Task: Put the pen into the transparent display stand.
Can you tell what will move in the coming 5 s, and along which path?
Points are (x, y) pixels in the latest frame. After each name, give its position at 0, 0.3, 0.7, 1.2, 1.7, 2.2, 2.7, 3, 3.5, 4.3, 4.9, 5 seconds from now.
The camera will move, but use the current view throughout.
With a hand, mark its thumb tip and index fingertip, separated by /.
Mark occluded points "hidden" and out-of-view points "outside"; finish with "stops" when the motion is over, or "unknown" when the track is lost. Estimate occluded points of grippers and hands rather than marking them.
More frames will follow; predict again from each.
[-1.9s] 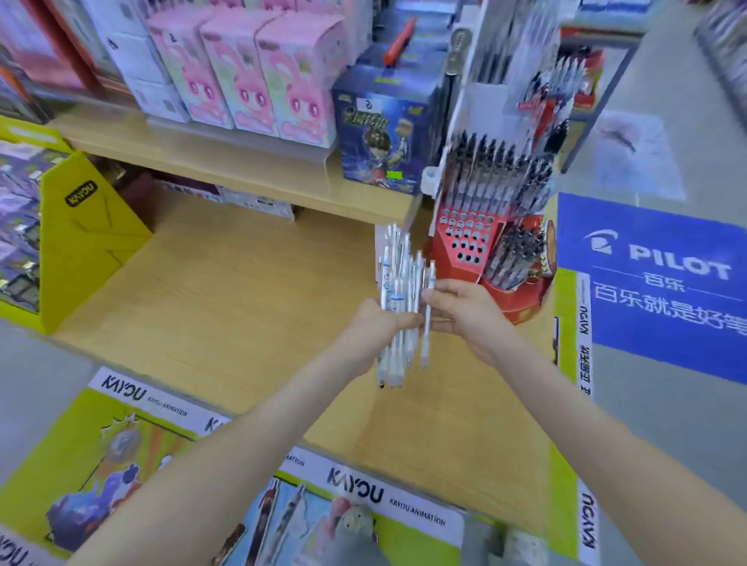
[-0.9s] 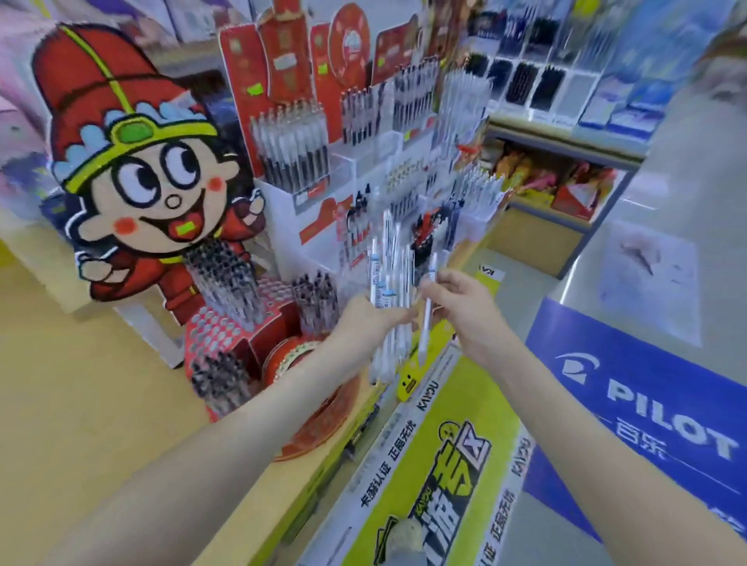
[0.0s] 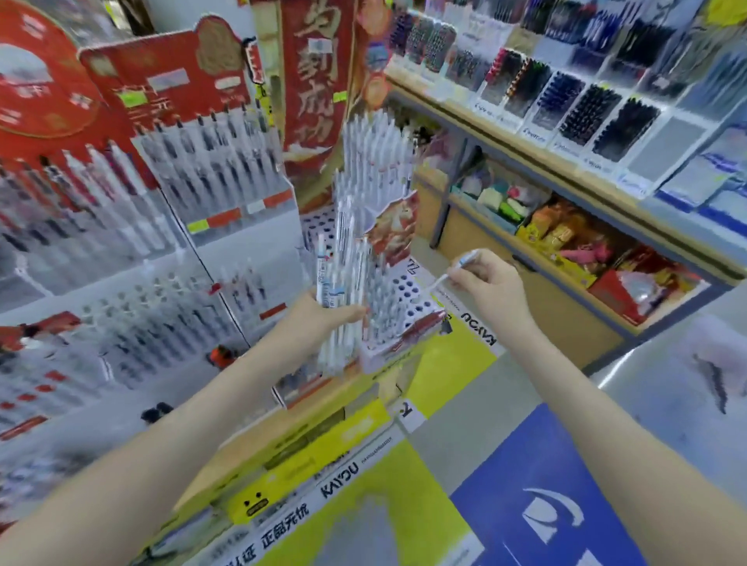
bunch of white pens: (341, 292) (358, 258) (361, 255) (375, 264) (377, 260) (357, 277) (364, 280) (380, 277) (364, 278) (372, 277) (361, 271) (360, 275)
white pen: (449, 273) (424, 255) (398, 271) hidden hidden hidden hidden hidden hidden hidden hidden hidden
white pen: hidden hidden hidden hidden (421, 245) (406, 276) hidden hidden hidden hidden hidden hidden
white pen: hidden hidden hidden hidden hidden hidden hidden (398, 248) (428, 250) hidden hidden hidden
left hand: (368, 303)/(357, 299) (383, 277)/(376, 261) (397, 266)/(380, 268) (396, 284)/(393, 268) (398, 283)/(395, 271) (379, 298)/(376, 284) (383, 306)/(380, 299) (400, 302)/(392, 297) (383, 298)/(380, 287) (390, 296)/(385, 288) (383, 290)/(379, 285) (379, 293)/(376, 289)
right hand: (452, 273)/(456, 277) (423, 261)/(429, 266) (400, 277)/(409, 274) (399, 255)/(396, 247) (426, 228)/(424, 230) (407, 280)/(409, 283) (396, 287)/(400, 274) (408, 230)/(393, 230) (431, 234)/(437, 240) (404, 285)/(403, 269) (442, 244)/(437, 243) (438, 261)/(433, 260)

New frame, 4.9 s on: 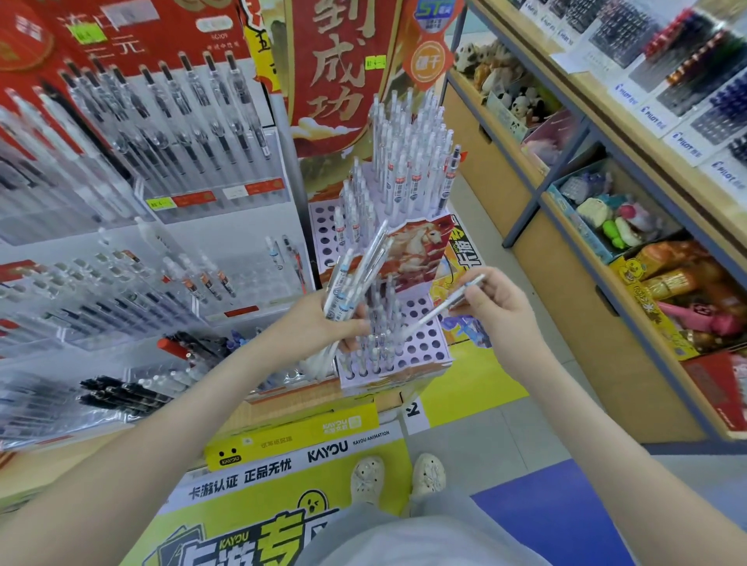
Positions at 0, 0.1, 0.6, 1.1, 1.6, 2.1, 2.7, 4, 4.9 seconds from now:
bunch of white pens: (347, 298) (346, 301) (353, 304) (361, 305) (360, 290) (355, 287) (351, 287) (356, 293) (347, 293)
white pen: (441, 308) (435, 324) (418, 329) hidden hidden hidden hidden hidden hidden
white pen: hidden hidden hidden hidden (464, 262) (417, 272) (403, 296) hidden hidden
white pen: hidden hidden hidden hidden hidden hidden hidden (435, 270) (424, 294)
left hand: (366, 327)/(362, 321) (362, 329)/(359, 323) (365, 333)/(369, 323) (365, 336)/(376, 330) (370, 320)/(380, 310) (372, 315)/(375, 304) (371, 314)/(371, 305) (377, 308)/(385, 308) (373, 307)/(363, 306)
right hand: (463, 290)/(454, 289) (453, 308)/(444, 307) (423, 330)/(407, 326) (403, 341)/(406, 320) (484, 249)/(477, 251) (416, 276)/(431, 286) (408, 296)/(406, 289) (456, 258)/(442, 256) (432, 288)/(443, 300)

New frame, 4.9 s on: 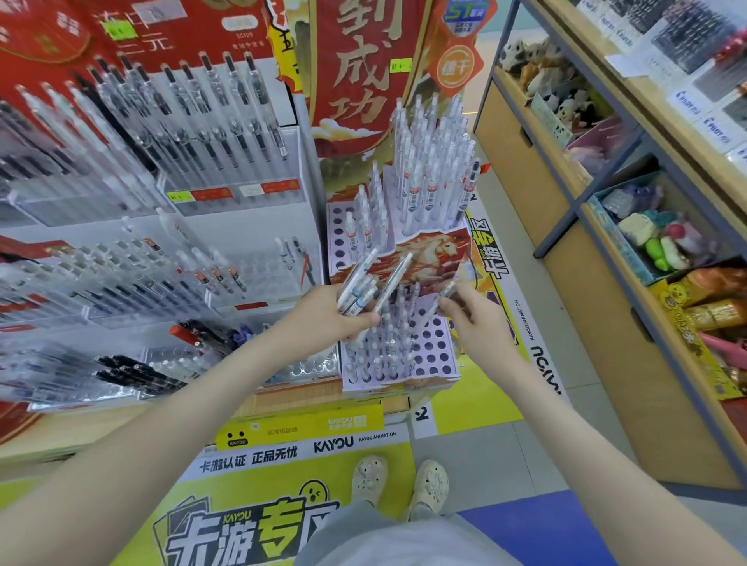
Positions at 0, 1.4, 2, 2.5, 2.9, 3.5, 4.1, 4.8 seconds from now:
bunch of white pens: (355, 299) (365, 304) (358, 315) (382, 311) (370, 297) (367, 303) (396, 305) (377, 290)
white pen: (388, 292) (455, 301) (420, 319) hidden hidden hidden hidden hidden
white pen: hidden hidden hidden hidden (468, 295) (430, 323) hidden hidden
left hand: (380, 316)/(370, 313) (385, 319)/(381, 324) (380, 321)/(381, 324) (408, 329)/(414, 328) (397, 313)/(406, 311) (396, 317)/(406, 317) (428, 338)/(428, 330) (387, 314)/(386, 320)
right hand: (444, 301)/(455, 314) (463, 291)/(458, 293) (419, 325)/(420, 323) (408, 309)/(402, 300) (506, 271)/(499, 273) (437, 324)/(429, 319) (419, 304)/(411, 289) (443, 335)/(432, 333)

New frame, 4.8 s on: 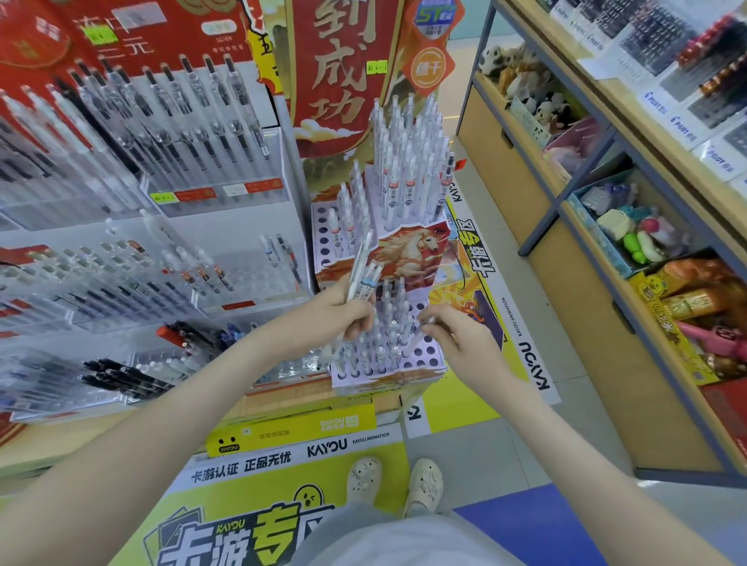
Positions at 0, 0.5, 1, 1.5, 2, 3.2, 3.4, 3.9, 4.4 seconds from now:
bunch of white pens: (361, 284) (368, 297) (373, 284) (366, 290) (386, 291) hidden hidden hidden hidden
white pen: hidden (378, 306) (456, 304) (416, 347) hidden hidden hidden hidden hidden
white pen: hidden hidden hidden hidden hidden (385, 276) (391, 282) (411, 286) (449, 287)
left hand: (371, 307)/(371, 313) (382, 308)/(388, 310) (387, 303)/(399, 304) (379, 308)/(390, 308) (398, 308)/(393, 309) (388, 297)/(389, 302) (400, 297)/(392, 299) (402, 295)/(403, 301) (402, 339)/(405, 287)
right hand: (427, 326)/(417, 325) (408, 329)/(418, 312) (480, 286)/(470, 288) (418, 349)/(410, 341) (413, 351)/(420, 343) (423, 297)/(425, 290) (418, 291)/(419, 288) (417, 294)/(412, 278) (451, 289)/(451, 292)

